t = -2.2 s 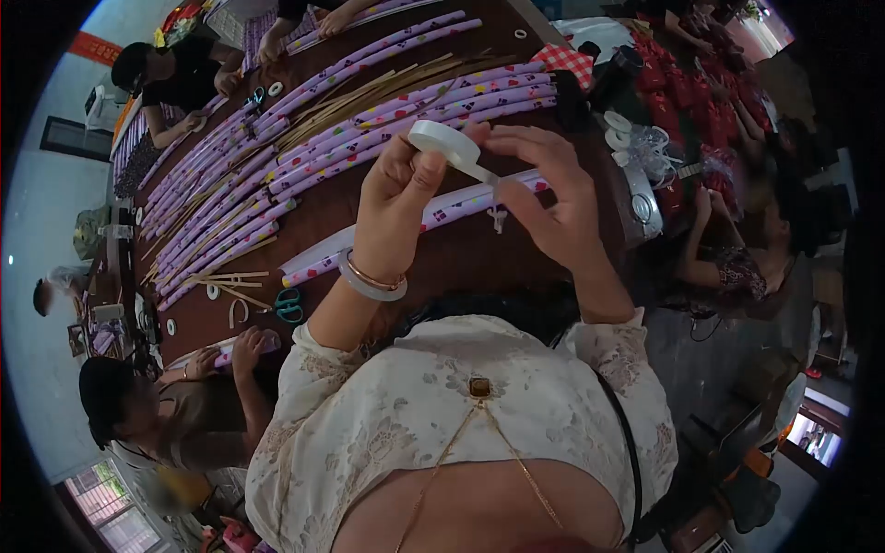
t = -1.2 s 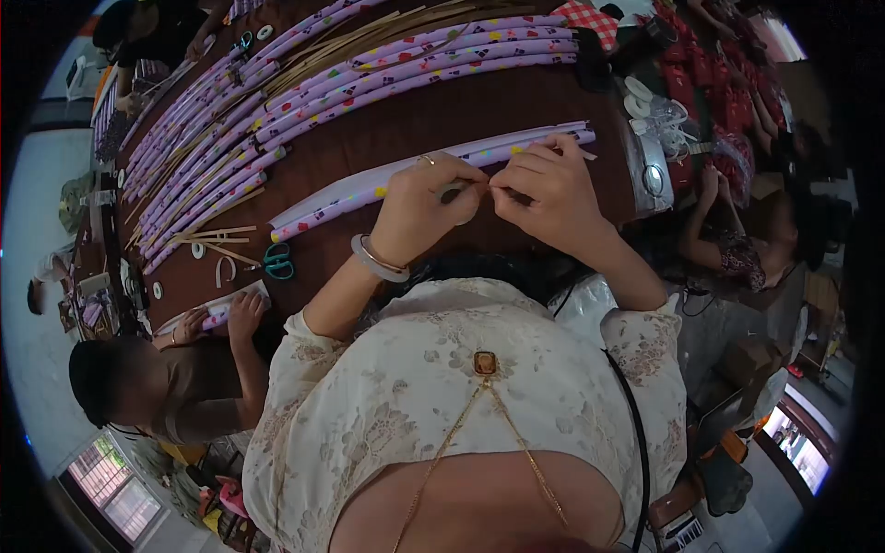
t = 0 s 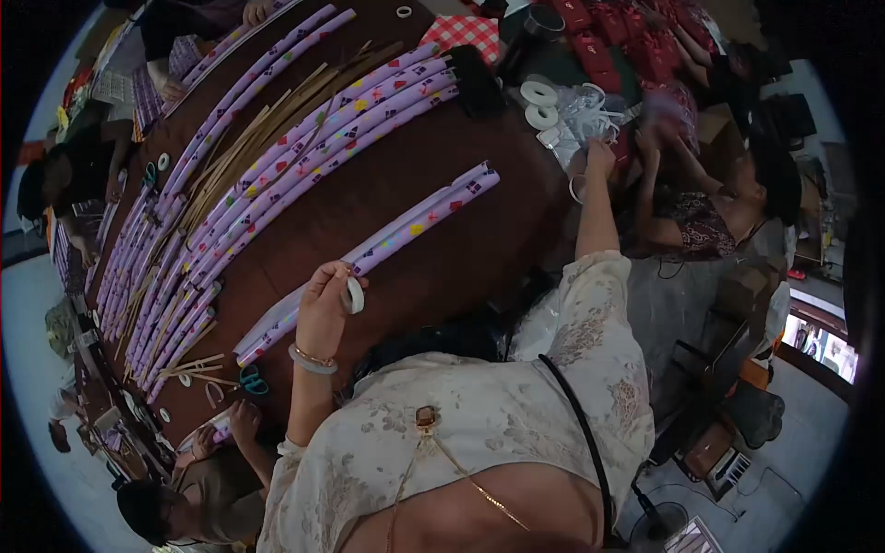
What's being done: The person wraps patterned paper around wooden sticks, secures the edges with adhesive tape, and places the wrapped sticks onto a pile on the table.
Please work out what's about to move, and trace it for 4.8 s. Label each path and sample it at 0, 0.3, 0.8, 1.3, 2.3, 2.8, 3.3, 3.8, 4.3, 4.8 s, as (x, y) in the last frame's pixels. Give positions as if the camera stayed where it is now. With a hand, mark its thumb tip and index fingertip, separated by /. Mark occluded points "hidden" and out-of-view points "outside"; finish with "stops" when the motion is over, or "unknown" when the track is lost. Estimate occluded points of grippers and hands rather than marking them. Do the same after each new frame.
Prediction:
white tape roll: (354, 294) (365, 274) (361, 284) (356, 293) (329, 316) (349, 317) (335, 326) (274, 321) (283, 313) (281, 316)
purple patterned paper sheet: (362, 259) (362, 259) (362, 259) (362, 259) (362, 259) (362, 259) (362, 259) (363, 246) (388, 257) (390, 262)
short white tape scrap: (597, 135) (589, 141) (586, 156) hidden hidden hidden hidden hidden hidden hidden
left hand: (340, 272)/(346, 269) (353, 247)/(358, 246) (348, 258)/(355, 256) (342, 272)/(348, 264) (287, 323)/(297, 301) (283, 332)/(280, 313) (308, 335)/(317, 327) (237, 358)/(237, 357) (239, 351)/(240, 352) (239, 346)/(242, 348)
right hand: (595, 136)/(596, 141) (584, 142)/(588, 147) (576, 156)/(587, 151) (568, 176)/(597, 150) (343, 332)/(333, 320) (349, 326)/(356, 314) (341, 324)/(340, 321) (268, 328)/(281, 324) (275, 321)/(291, 315) (272, 325)/(290, 318)

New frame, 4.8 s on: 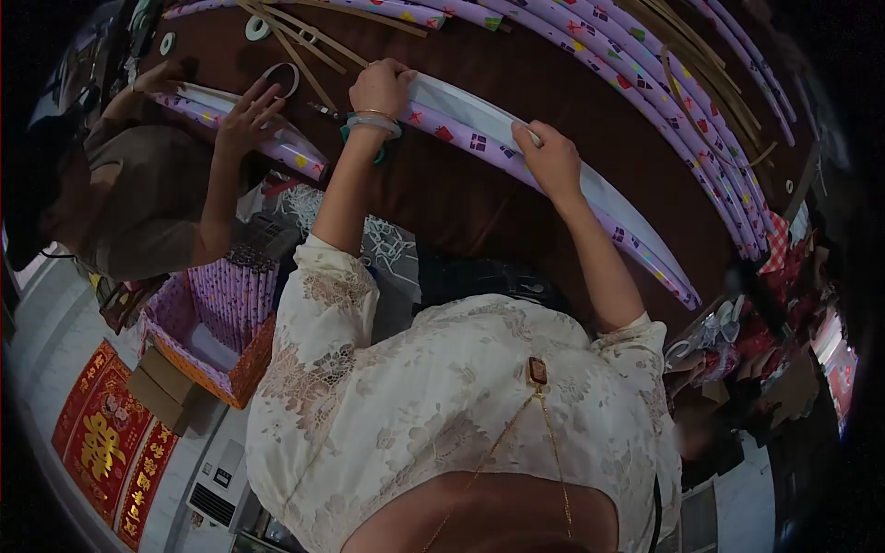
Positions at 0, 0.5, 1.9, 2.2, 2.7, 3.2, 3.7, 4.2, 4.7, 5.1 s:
white tape roll: (531, 134) (534, 132) (658, 237) (654, 235) (653, 226) (646, 214) (641, 208) (676, 253) (694, 276) (695, 271)
purple patterned paper sheet: (570, 182) (571, 180) (559, 182) (557, 184) (561, 176) (554, 163) stops
left hand: (411, 71)/(401, 72) (414, 69)/(402, 70) (417, 77)/(404, 76) (418, 77)/(406, 75) (421, 76)/(404, 73) (410, 62)/(396, 51) (619, 185)/(616, 174) stops
right hand: (517, 128)/(528, 142) (517, 122)/(534, 147) (653, 230)/(661, 236) (651, 228)/(659, 233) (648, 221)/(656, 225) (641, 212)/(650, 213) (637, 207)/(648, 210) (675, 249)/(677, 247) (693, 271)/(696, 269) (694, 266)/(695, 272)

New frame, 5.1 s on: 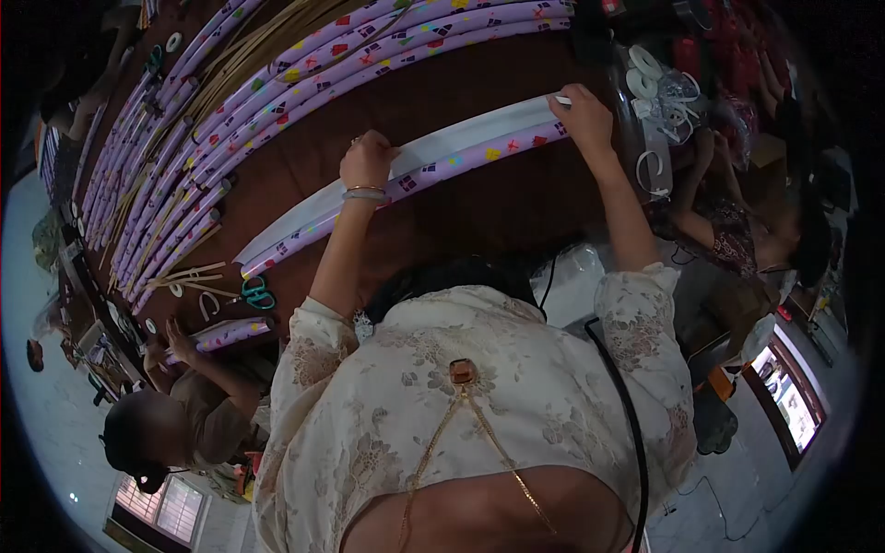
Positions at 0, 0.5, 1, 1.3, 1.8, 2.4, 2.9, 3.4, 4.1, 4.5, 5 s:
white tape roll: (561, 100) (558, 100) (554, 97) (551, 98) (586, 102) (584, 100) (587, 102) (582, 108) (608, 108) (622, 108) (616, 111)
purple patterned paper sheet: (404, 166) (404, 169) (402, 170) (400, 171) (416, 167) (421, 165) (438, 171) (442, 169) (439, 169) (427, 163) (427, 163)
left hand: (398, 151)/(383, 148) (393, 152)/(383, 138) (416, 144)/(483, 129) (493, 121)/(523, 106) (504, 119)/(530, 107) (522, 104)/(547, 100) (568, 99)/(562, 97) (564, 95)/(562, 94) (563, 98)/(562, 97) (564, 107)/(583, 65) (355, 174)/(351, 163)
right hand: (552, 99)/(566, 99) (549, 99)/(563, 96) (547, 97)/(561, 93) (547, 98)/(562, 95) (584, 102)/(595, 98) (580, 95)/(593, 93) (587, 101)/(593, 95) (582, 105)/(584, 100) (585, 107)/(587, 98) (614, 107)/(626, 92) (609, 113)/(616, 103)

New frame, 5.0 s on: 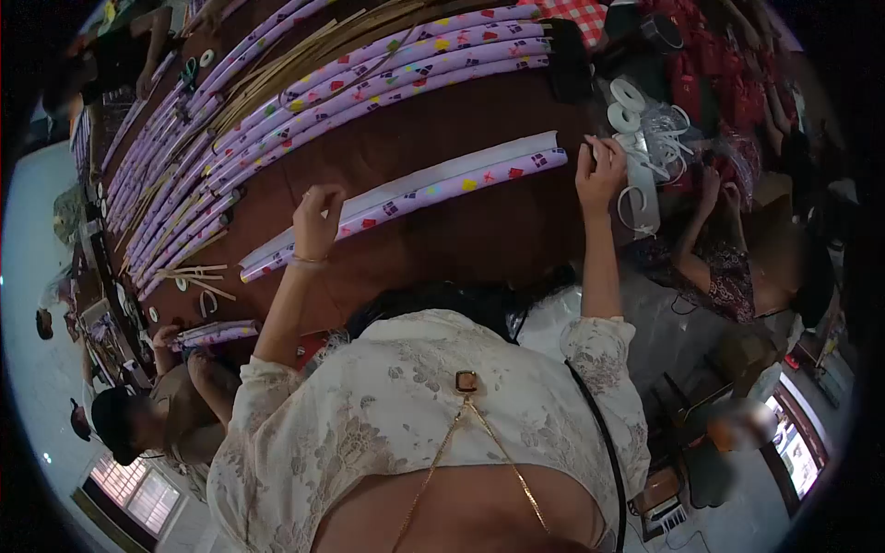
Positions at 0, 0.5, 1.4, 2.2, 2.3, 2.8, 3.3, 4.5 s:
purple patterned paper sheet: (401, 195) (393, 188) (372, 207) (339, 223) (339, 222) (346, 221) stops
left hand: (341, 196)/(338, 187) (334, 202)/(331, 201) (256, 261)/(247, 256) stops
right hand: (581, 146)/(588, 136) (550, 122)/(555, 119) (454, 196)/(443, 175) (256, 253)/(256, 249) stops

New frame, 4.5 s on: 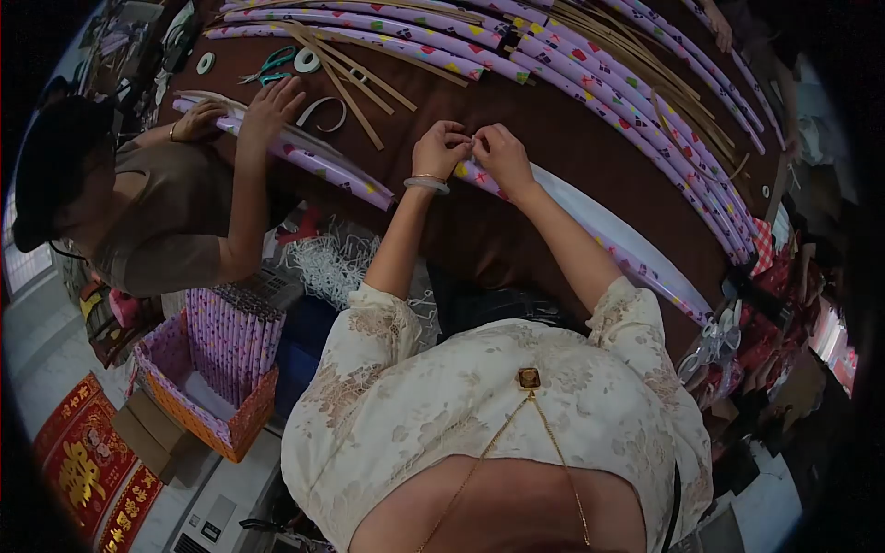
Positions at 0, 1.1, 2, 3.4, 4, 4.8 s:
purple patterned paper sheet: (592, 227) (593, 225) (612, 238) (612, 240) (612, 242) (614, 234)
long white tape backing strip: (473, 144) (473, 142) (689, 315) (723, 388) (727, 334) hidden
left hand: (470, 144)/(458, 128) (467, 145)/(458, 130) (460, 138)/(458, 123) (547, 196)/(540, 187) (551, 198)/(546, 190) (551, 190)/(549, 185)
right hand: (477, 140)/(481, 137) (477, 139)/(481, 136) (707, 337)/(704, 334) (720, 421)/(715, 417) (721, 333)/(717, 339) (632, 223)/(627, 216)

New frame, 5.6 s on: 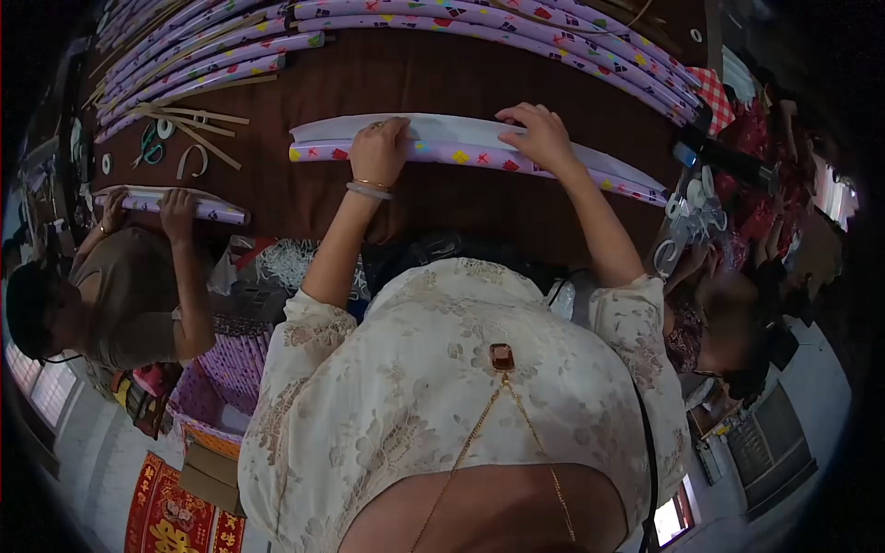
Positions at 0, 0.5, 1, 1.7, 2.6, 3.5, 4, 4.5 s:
long thin wooden stick: hidden hidden hidden hidden (555, 23) (519, 141) (451, 140) (440, 116)
left hand: (403, 130)/(404, 124) (399, 133)/(404, 126) (402, 130)/(403, 124) (394, 125)/(393, 122) (425, 105)/(424, 89) (371, 137)/(373, 141) (297, 145)/(296, 146) (296, 125)/(287, 125)
right hand: (510, 133)/(509, 117) (512, 136)/(513, 128) (602, 168)/(602, 146) (619, 171)/(622, 159) (560, 30)/(568, 22) (649, 165)/(648, 189) (587, 163)/(579, 171) (559, 128)/(556, 131)

